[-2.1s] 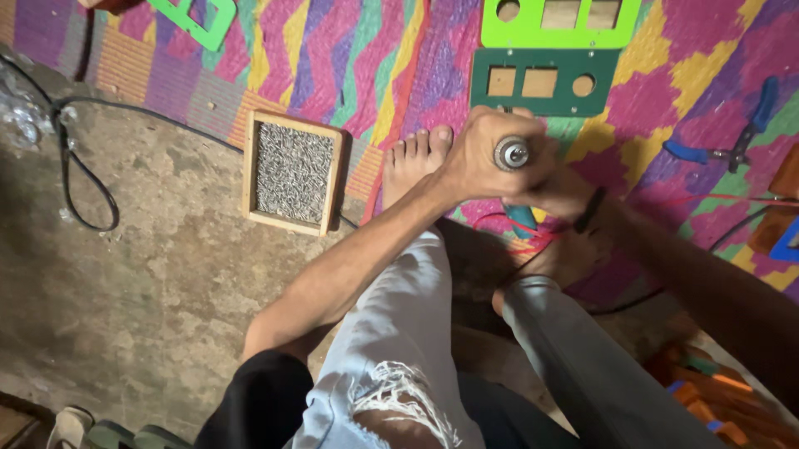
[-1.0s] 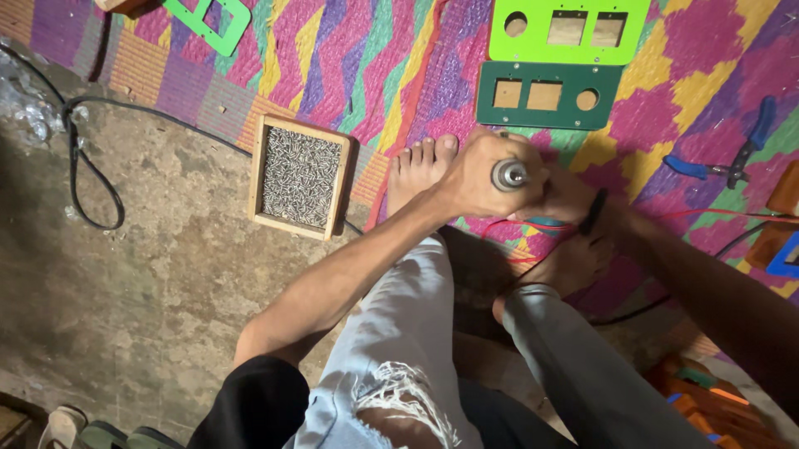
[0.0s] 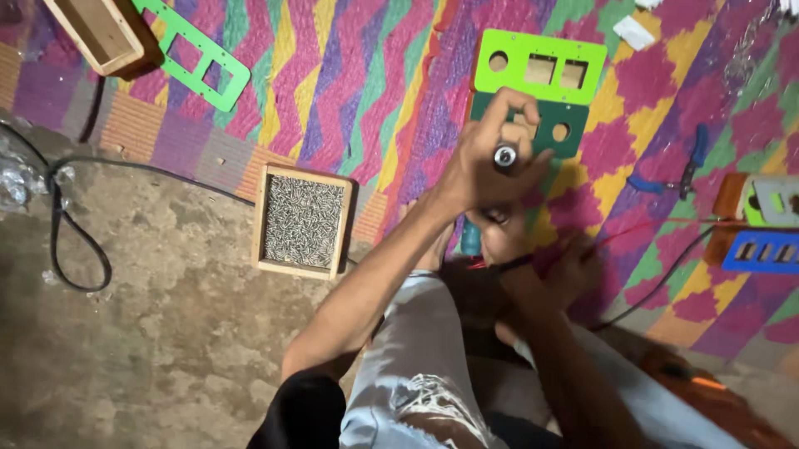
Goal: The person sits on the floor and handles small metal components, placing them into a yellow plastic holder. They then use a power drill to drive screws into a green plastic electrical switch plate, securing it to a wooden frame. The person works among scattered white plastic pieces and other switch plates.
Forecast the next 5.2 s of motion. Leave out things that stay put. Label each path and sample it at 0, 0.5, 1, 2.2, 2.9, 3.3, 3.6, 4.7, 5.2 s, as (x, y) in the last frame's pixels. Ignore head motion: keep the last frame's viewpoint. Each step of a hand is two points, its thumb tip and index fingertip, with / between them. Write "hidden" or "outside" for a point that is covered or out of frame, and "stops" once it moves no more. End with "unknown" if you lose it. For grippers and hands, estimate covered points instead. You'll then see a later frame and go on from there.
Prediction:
teal power drill: (493, 187) (508, 170) (494, 181) (497, 191) (496, 194) (492, 196) (489, 197) (494, 191) (490, 200)
left hand: (550, 157)/(533, 119) (556, 169)/(545, 123) (384, 102)/(505, 70) (503, 237)/(480, 152) (487, 223)/(469, 168) (488, 223)/(469, 170) (489, 225)/(470, 169) (484, 225)/(473, 177) (493, 226)/(472, 169)
right hand: (469, 209)/(491, 180) (473, 206)/(485, 191) (470, 209)/(488, 182) (501, 194)/(502, 165) (508, 180)/(516, 166) (494, 166)/(522, 190) (501, 158)/(525, 184) (478, 164)/(503, 173) (492, 152)/(513, 172)

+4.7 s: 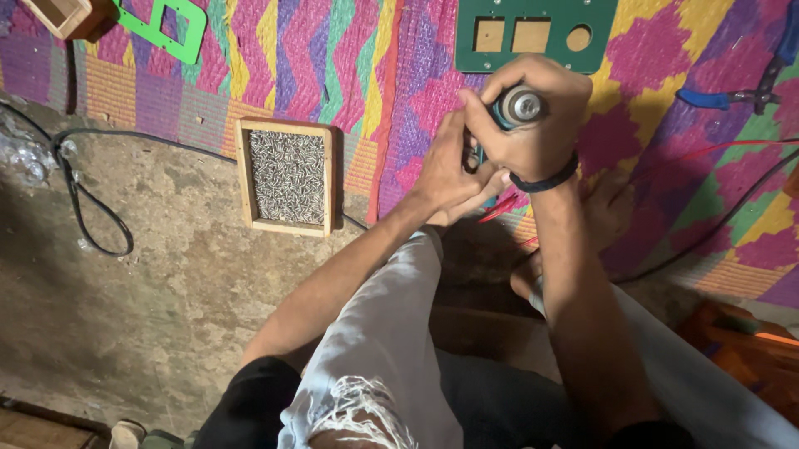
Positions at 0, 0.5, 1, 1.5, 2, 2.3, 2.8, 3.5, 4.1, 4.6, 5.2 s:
teal power drill: (497, 122) (491, 134) (489, 136) (494, 125) (498, 116) (496, 106) (547, 91) (541, 119) (533, 123) (529, 116) (525, 112)
left hand: (494, 164)/(479, 108) (503, 166)/(476, 98) (504, 168)/(475, 102) (504, 164)/(476, 99) (507, 160)/(479, 94) (515, 123)/(482, 22) (571, 93)/outside (590, 123)/(549, 111) (580, 107)/(537, 112) (577, 106)/(540, 111) (566, 100)/(540, 108)
right hand: (464, 89)/(494, 96) (481, 72)/(509, 95) (490, 70)/(511, 97) (501, 70)/(519, 96) (509, 62)/(525, 83) (515, 61)/(533, 80) (514, 59)/(534, 75) (623, 171)/(599, 183) (619, 174)/(609, 183) (489, 165)/(507, 142) (483, 160)/(513, 116)

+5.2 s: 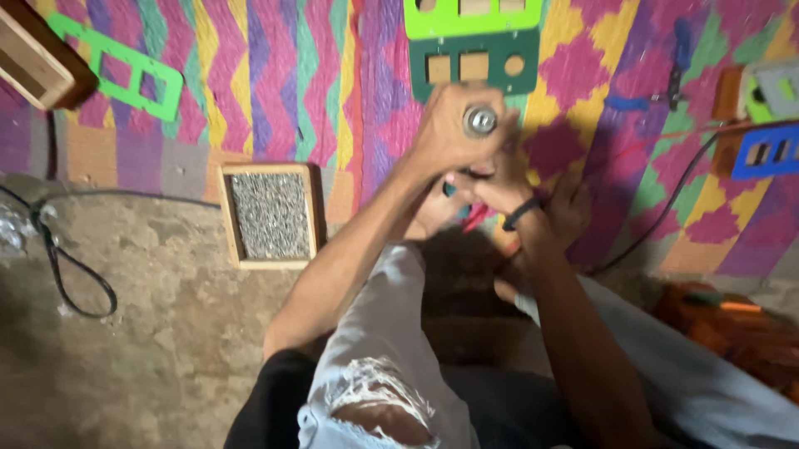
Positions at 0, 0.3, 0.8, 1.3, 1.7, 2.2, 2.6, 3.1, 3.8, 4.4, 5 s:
teal power drill: (478, 131) (476, 127) (545, 68) (764, 80) (671, 128) (624, 131) (609, 147) (621, 135) (628, 148) (746, 87) (701, 60)
dark green switch plate on wooden frame: (474, 65) (474, 65) (474, 65) (474, 65) (479, 95) (473, 99) (472, 102) (471, 98) (478, 98) stops
left hand: (509, 116)/(489, 126) (461, 53)/(452, 73) (361, 11)/outside (484, 82)/(499, 24) (505, 135)/(502, 74) (515, 133)/(518, 117) (519, 129)/(514, 107) (518, 121)/(514, 105) (519, 110)/(519, 100) (523, 113)/(518, 105) (454, 43)/(451, 30)
right hand: (449, 178)/(470, 137) (481, 166)/(475, 140) (581, 148)/(584, 95) (771, 158)/(772, 160) (674, 175)/(701, 122) (630, 175)/(660, 101) (626, 187)/(666, 113) (626, 190)/(640, 124) (669, 213)/(642, 140) (758, 155)/(738, 155) (732, 124)/(706, 133)

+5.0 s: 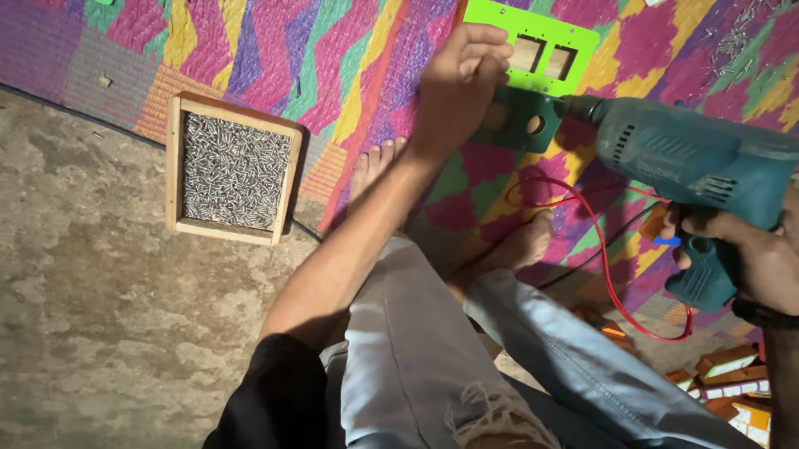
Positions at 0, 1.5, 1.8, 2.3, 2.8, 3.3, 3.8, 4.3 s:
teal power drill: (693, 160) (668, 136) (665, 133) (667, 137) (669, 146) (645, 191) (659, 185) (646, 180)
dark green switch plate on wooden frame: (506, 117) (497, 111) (500, 116) (506, 123) (503, 123) (482, 144) (490, 140) (481, 139)
left hand: (504, 54)/(504, 37) (545, 111)/(540, 93) (545, 111)/(547, 94) (542, 118)/(533, 116) (545, 119)/(545, 102) (525, 141)/(527, 119) (530, 127)/(529, 120) (525, 131)/(523, 127)
right hand: (695, 222)/(671, 219) (671, 165)/(676, 162) (657, 182)/(667, 175) (651, 189)/(668, 175) (644, 196)/(669, 175) (637, 240)/(683, 195) (641, 218)/(654, 200) (622, 239)/(657, 216)

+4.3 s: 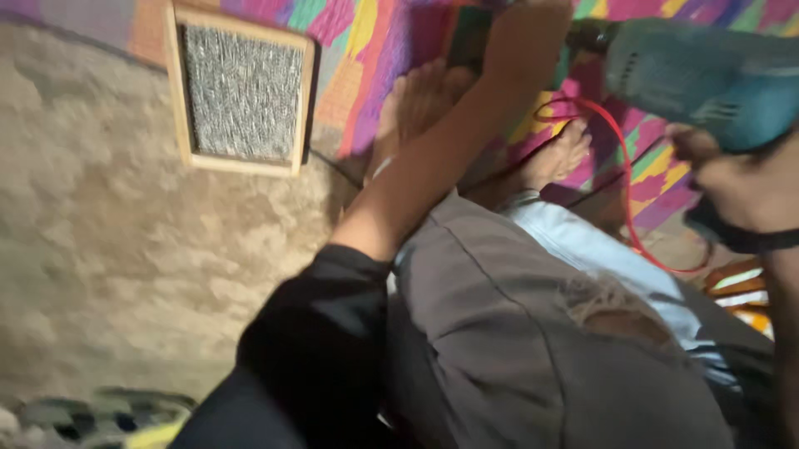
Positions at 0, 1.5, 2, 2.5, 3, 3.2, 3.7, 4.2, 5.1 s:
teal power drill: (699, 77) (602, 217) (595, 216) (593, 214) (638, 216) (644, 230) (645, 205) (633, 167) (630, 164)
dark green switch plate on wooden frame: (506, 45) (555, 96) (552, 98) (550, 96) (543, 101) (543, 101) (547, 99) (552, 92) (562, 89)
left hand: (556, 33)/(553, 28) (519, 146)/(543, 115) (512, 147)/(528, 127) (513, 151)/(538, 119) (507, 140)/(506, 135) (504, 152)/(497, 149) (516, 148)/(511, 139) (529, 140)/(530, 132) (526, 104)/(529, 80)
right hand: (664, 147)/(706, 119) (582, 258)/(614, 236) (578, 259)/(615, 236) (582, 255)/(623, 222) (615, 259)/(654, 230) (623, 263)/(645, 253) (626, 244)/(645, 233) (621, 216)/(650, 187) (619, 209)/(651, 181)

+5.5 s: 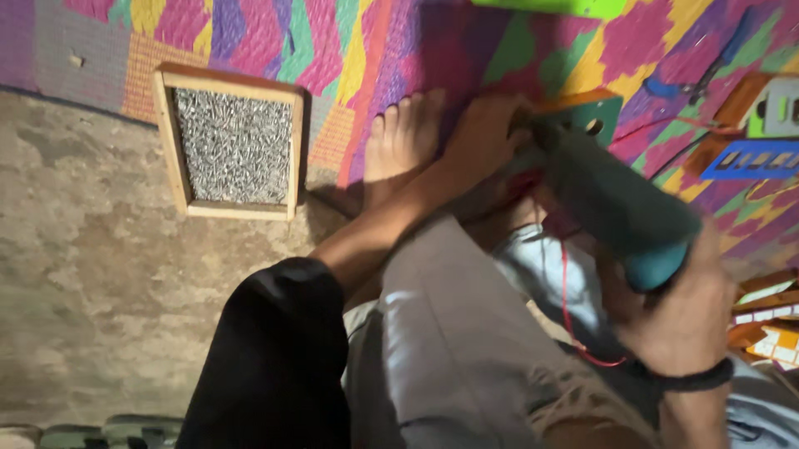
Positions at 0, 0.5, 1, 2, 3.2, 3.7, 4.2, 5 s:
teal power drill: (614, 200) (634, 198) (661, 187) (606, 223) (552, 218) (645, 304) (702, 156) (691, 167)
dark green switch plate on wooden frame: (562, 122) (569, 116) (578, 111) (563, 126) (561, 132) (564, 130) (546, 147) (534, 156)
left hand: (526, 136)/(529, 111) (535, 131)/(531, 113) (543, 127)/(537, 112) (521, 148)/(534, 122) (650, 325)/(683, 291) (519, 160)/(537, 139) (515, 165)/(512, 160) (491, 175)/(487, 171)
right hand: (609, 245)/(667, 207) (621, 243)/(678, 201) (632, 233)/(660, 221) (592, 291)/(611, 232) (298, 188)/(299, 181) (598, 349)/(604, 323) (675, 202)/(676, 180) (669, 211)/(683, 192)

